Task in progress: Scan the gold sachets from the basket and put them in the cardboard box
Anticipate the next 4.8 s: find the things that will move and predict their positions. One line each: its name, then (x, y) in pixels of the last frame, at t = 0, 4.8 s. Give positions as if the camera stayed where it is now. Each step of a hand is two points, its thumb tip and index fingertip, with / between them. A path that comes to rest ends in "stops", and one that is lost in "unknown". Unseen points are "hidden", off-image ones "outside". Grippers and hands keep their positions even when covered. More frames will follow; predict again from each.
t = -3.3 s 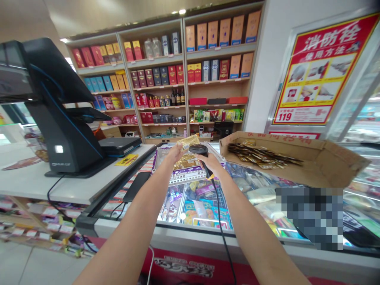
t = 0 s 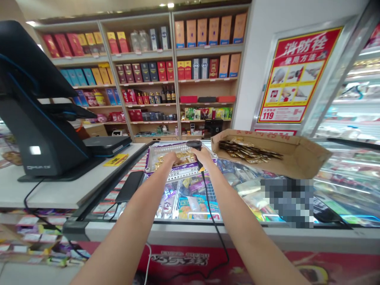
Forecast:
left hand: (183, 163)/(177, 157) (181, 155)/(179, 152)

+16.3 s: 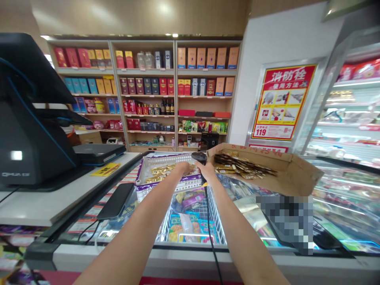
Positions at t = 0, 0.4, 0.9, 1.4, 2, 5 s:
gold sachet: (191, 168) (190, 167) (189, 163) (189, 150) (190, 150) hidden
left hand: (194, 172)/(191, 169) (190, 173)/(186, 168) (185, 163)/(185, 160) (184, 152)/(183, 152) (184, 152)/(183, 151) unknown

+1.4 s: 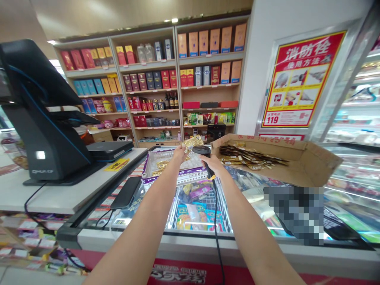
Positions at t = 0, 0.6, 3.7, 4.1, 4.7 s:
gold sachet: hidden hidden hidden (184, 157) (184, 148)
right hand: (199, 156)/(203, 163) (199, 156)/(202, 162) (193, 154)/(195, 157) stops

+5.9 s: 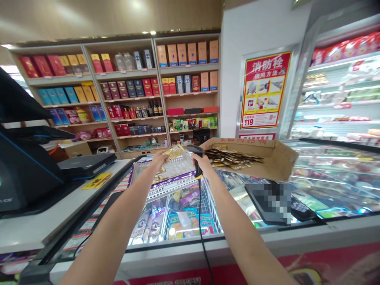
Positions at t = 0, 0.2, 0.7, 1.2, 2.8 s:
black handheld barcode scanner: (195, 154) (208, 153) (224, 159) (221, 158) (176, 163)
gold sachet: (175, 152) (188, 146) hidden hidden hidden
left hand: (172, 155)/(171, 151) (181, 149)/(181, 145) unknown
right hand: (191, 154)/(193, 159) (203, 152)/(205, 155) (219, 157)/(221, 161) (218, 157)/(220, 160) (171, 166)/(174, 169)

